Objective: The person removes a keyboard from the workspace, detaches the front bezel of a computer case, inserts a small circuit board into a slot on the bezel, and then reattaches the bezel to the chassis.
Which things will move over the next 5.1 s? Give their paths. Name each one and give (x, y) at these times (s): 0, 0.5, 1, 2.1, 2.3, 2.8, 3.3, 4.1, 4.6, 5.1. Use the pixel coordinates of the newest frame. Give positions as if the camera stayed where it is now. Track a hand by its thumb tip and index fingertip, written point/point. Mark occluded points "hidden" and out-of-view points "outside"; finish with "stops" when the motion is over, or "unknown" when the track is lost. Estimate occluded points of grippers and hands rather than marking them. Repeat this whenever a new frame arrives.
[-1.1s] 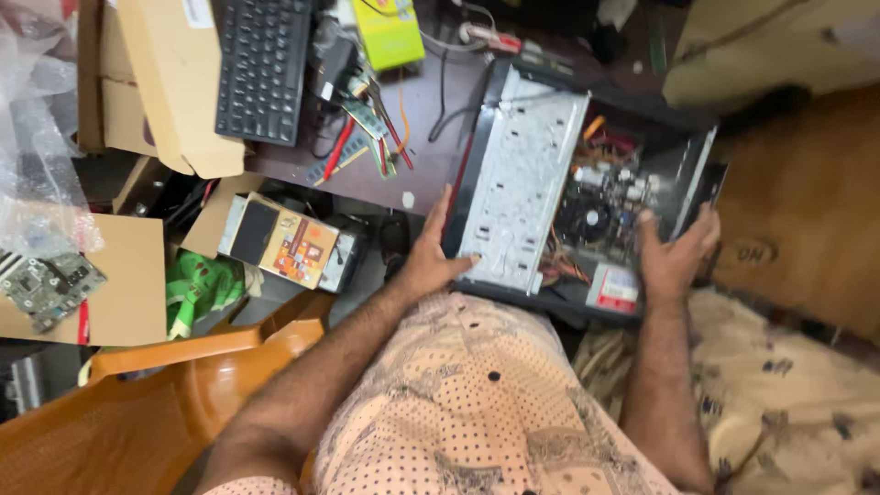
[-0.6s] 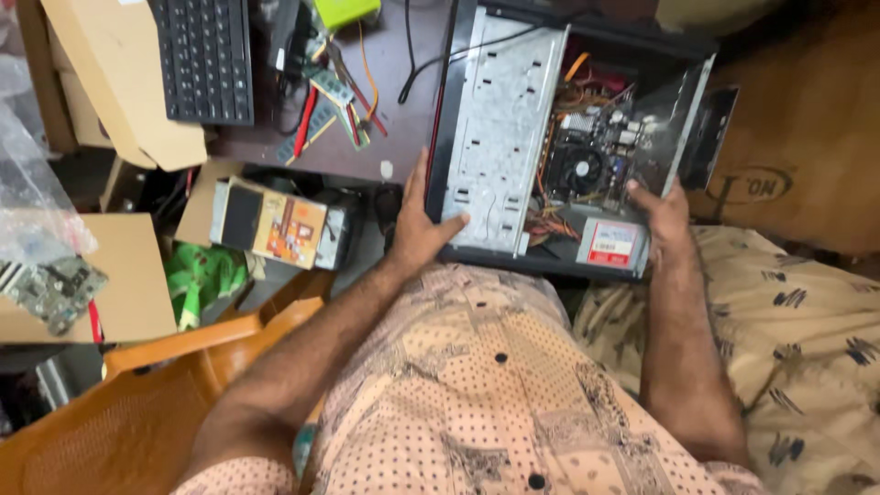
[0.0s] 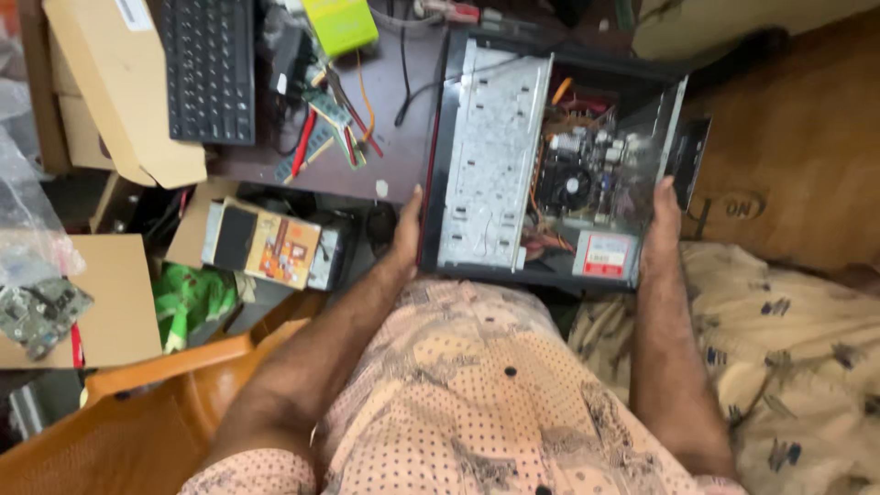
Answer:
open black computer case: (550, 165) (563, 164) (569, 196) (546, 173) (549, 170) (580, 162) (581, 175) (589, 170) (596, 167) (598, 162)
orange plastic chair: (144, 419) (144, 419) (144, 419) (144, 419) (144, 419) (144, 419) (144, 419) (187, 452) (161, 467) (165, 466)
left hand: (418, 202)/(449, 207) (468, 81)/(471, 67) (507, 48)/(516, 63) (488, 210)/(460, 176) (496, 185)/(463, 150) (511, 161)/(473, 125) (474, 155)/(437, 127) (344, 311)/(329, 319) (346, 299)/(333, 303) (333, 303)/(319, 306)
right hand: (670, 189)/(642, 180) (685, 181)/(671, 174) (670, 185)/(667, 186) (680, 172)/(671, 183) (680, 171)/(682, 183) (681, 182)/(680, 192) (684, 181)/(680, 183) (694, 187)/(691, 190) (697, 185)/(697, 193) (697, 182)/(696, 197)

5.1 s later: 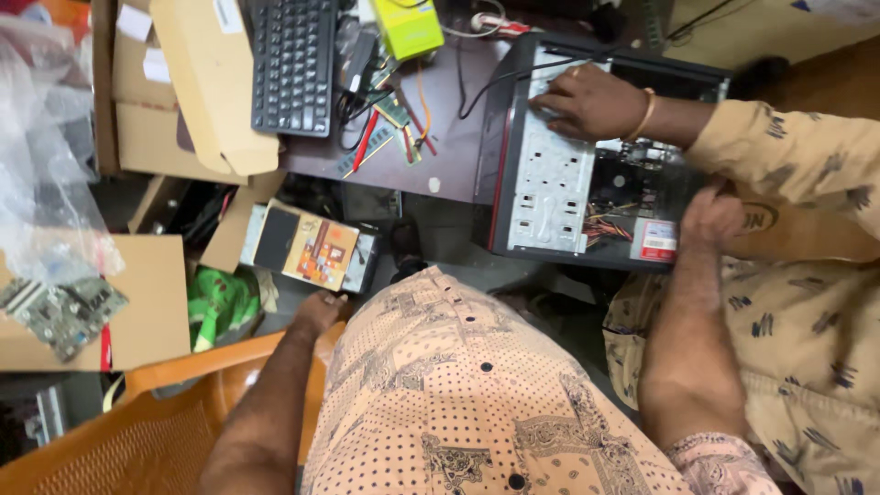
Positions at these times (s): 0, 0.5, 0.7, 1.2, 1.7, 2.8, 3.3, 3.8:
open black computer case: (605, 151) (587, 133) (587, 133) (572, 143) (579, 125) (568, 64) (578, 69) (565, 48)
orange plastic chair: (172, 426) (159, 449) stops
left hand: (347, 295)/(333, 298) (371, 264)/(363, 263) (442, 218)/(407, 172) (458, 184)/(420, 123) (468, 191)/(435, 131) (496, 172)/(457, 109) (494, 178)/(453, 116) (499, 156)/(461, 98)
right hand: (716, 174)/(717, 190) (579, 263)/(611, 251) (522, 326)/(546, 307) (533, 385)/(548, 376) (471, 163)/(479, 150) (501, 79)/(507, 66) (490, 143)/(491, 113) (465, 153)/(477, 112)

